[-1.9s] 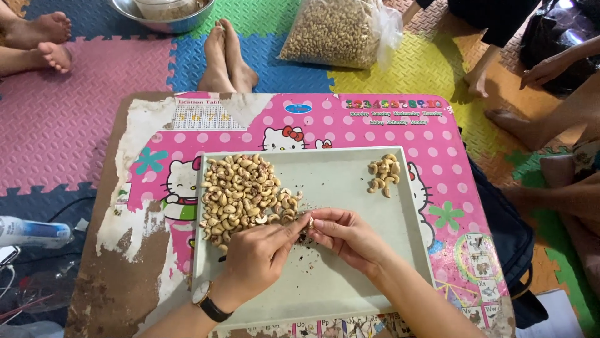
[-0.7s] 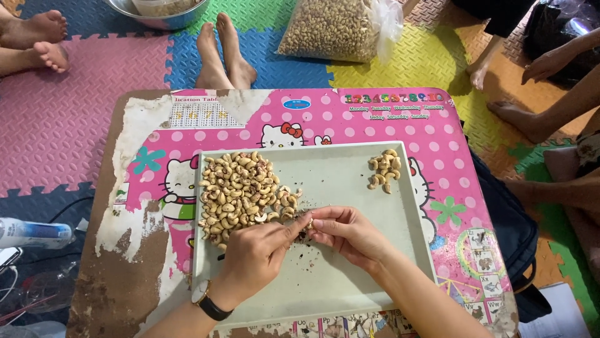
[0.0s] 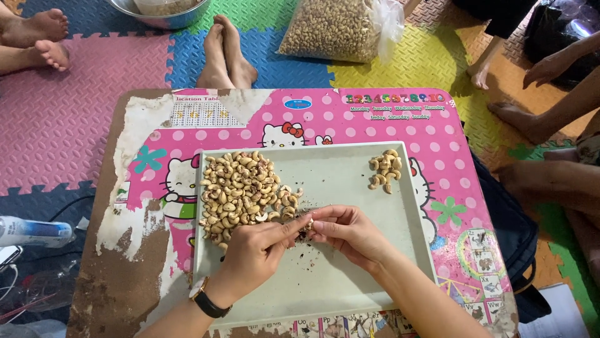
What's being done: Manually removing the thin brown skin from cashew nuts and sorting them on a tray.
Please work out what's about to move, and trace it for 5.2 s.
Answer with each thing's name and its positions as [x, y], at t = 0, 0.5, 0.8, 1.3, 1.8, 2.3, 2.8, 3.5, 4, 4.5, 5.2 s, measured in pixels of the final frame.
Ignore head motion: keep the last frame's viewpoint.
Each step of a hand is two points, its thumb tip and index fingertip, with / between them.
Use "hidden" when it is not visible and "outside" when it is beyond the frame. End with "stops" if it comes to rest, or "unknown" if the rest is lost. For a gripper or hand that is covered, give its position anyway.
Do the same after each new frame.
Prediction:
small black-handled knife: [223, 258] [223, 257] [223, 258] [222, 259] [222, 255] [224, 256] [222, 254] [283, 235] [278, 232] [288, 233] [222, 255]
left hand: [287, 240]/[310, 215] [285, 239]/[311, 215] [287, 239]/[311, 217] [285, 237]/[308, 213] [289, 240]/[311, 213] [289, 242]/[310, 215] [288, 239]/[311, 217] [295, 238]/[292, 232] [291, 232]/[289, 230] [296, 235]/[304, 205] [291, 235]/[309, 210]

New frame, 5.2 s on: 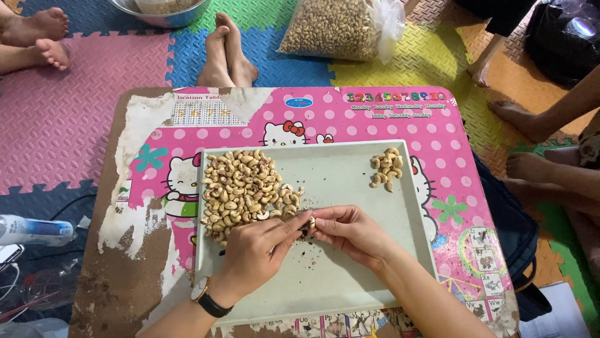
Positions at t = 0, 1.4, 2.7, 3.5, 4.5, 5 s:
small black-handled knife: [223, 253] hidden [301, 250] [218, 257] [248, 187] [252, 184]
cashew nut: hidden hidden [275, 171] [313, 223] [354, 176] [350, 178]
left hand: [292, 233]/[310, 209] [289, 229]/[305, 204] [307, 253]/[301, 247] [291, 236]/[304, 206] [309, 223]/[331, 215] [306, 223]/[331, 219]
right hand: [321, 223]/[311, 215] [321, 223]/[310, 209] [282, 179]/[277, 168] [320, 221]/[309, 215] [365, 179]/[360, 170] [360, 183]/[355, 173]

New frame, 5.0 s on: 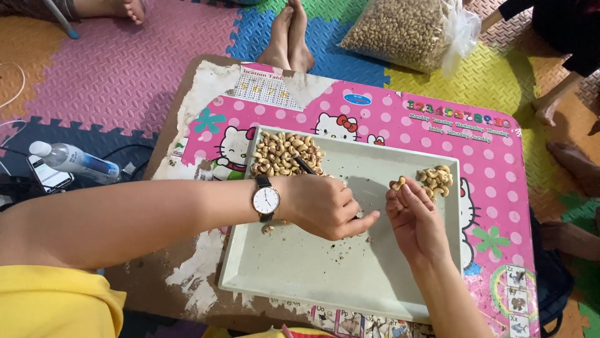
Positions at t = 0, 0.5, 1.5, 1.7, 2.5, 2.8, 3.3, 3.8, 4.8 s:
small black-handled knife: [305, 166] [351, 204] [267, 230] [267, 229] [269, 236] [267, 233] [264, 227] [270, 231] [267, 231]
cashew nut: [398, 182] [372, 201] [350, 219] [351, 219] [350, 220] stops
left hand: [350, 217]/[377, 218] [350, 209]/[374, 183] [334, 223]/[359, 198] [331, 224]/[358, 197] [337, 226]/[362, 197] [330, 226]/[358, 197] [324, 218]/[358, 199] [338, 229]/[363, 201] [335, 226]/[362, 203]
right hand: [409, 190]/[405, 179] [382, 203]/[373, 199] [359, 219]/[352, 216] [359, 219]/[352, 216] [359, 222]/[352, 215] [359, 221]/[354, 218] [361, 223]/[351, 218] [360, 224]/[350, 217] [355, 235]/[347, 221]

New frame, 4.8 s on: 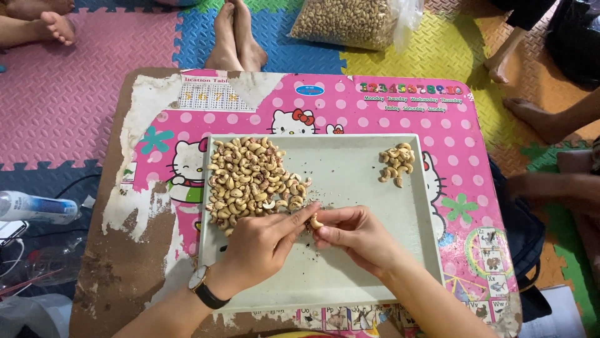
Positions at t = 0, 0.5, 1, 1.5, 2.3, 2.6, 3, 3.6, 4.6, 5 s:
small black-handled knife: [224, 249] [219, 241] [222, 243] [221, 241] [282, 223] [301, 228] [224, 242] [226, 237] [220, 244] [217, 244]
cashew nut: [315, 223] [317, 224] [317, 222] [318, 224] [320, 216] [321, 217] [388, 168] hidden hidden hidden
cashew nut: hidden hidden hidden hidden hidden hidden hidden [292, 178] [312, 215] [310, 213]
left hand: [297, 229]/[318, 202] [293, 230]/[318, 202] [298, 230]/[319, 202] [295, 228]/[318, 205] [298, 223]/[293, 220] [297, 224]/[296, 229] [301, 229]/[298, 229] [304, 239]/[304, 233] [294, 227]/[309, 199] [292, 224]/[307, 196]
right hand: [322, 232]/[313, 219] [320, 237]/[319, 222] [320, 236]/[319, 219] [319, 236]/[316, 223] [322, 228]/[314, 211] [328, 227]/[326, 212] [392, 175]/[390, 162] [298, 180]/[294, 174] [319, 213]/[311, 209] [319, 212]/[312, 206]

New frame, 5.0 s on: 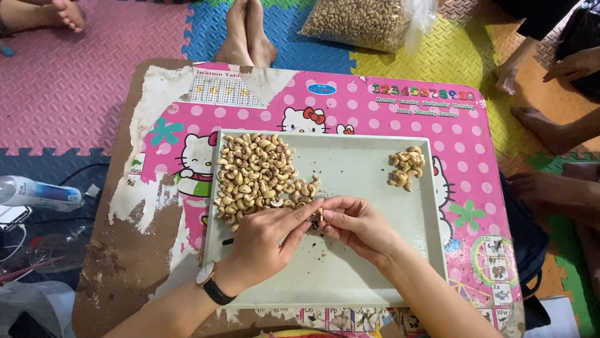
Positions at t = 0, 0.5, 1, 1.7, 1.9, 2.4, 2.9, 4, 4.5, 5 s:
right hand: [328, 213]/[322, 207] [329, 213]/[323, 207] [329, 213]/[324, 207] [328, 213]/[326, 209] [329, 213]/[326, 210] [328, 215]/[323, 209] [327, 218]/[318, 208] [323, 222]/[317, 206] stops

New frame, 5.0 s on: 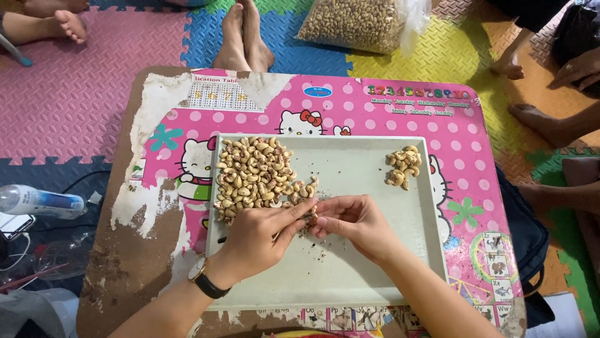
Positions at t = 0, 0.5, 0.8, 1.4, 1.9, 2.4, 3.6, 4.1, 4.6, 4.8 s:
small black-handled knife: [222, 240] [220, 234] [220, 234] [219, 240] [218, 233] [225, 244] hidden [230, 250] stops
cashew nut: [313, 215] [315, 217] [314, 217] [312, 218] [311, 219] [312, 218] [320, 202] [316, 206] stops
right hand: [321, 224]/[314, 212] [322, 224]/[313, 215] [322, 222]/[314, 216] [319, 225]/[315, 213] [318, 226]/[314, 215] [323, 223]/[314, 205] [332, 203]/[329, 202] [325, 212]/[317, 198] [324, 215]/[316, 204] [323, 216]/[315, 205]

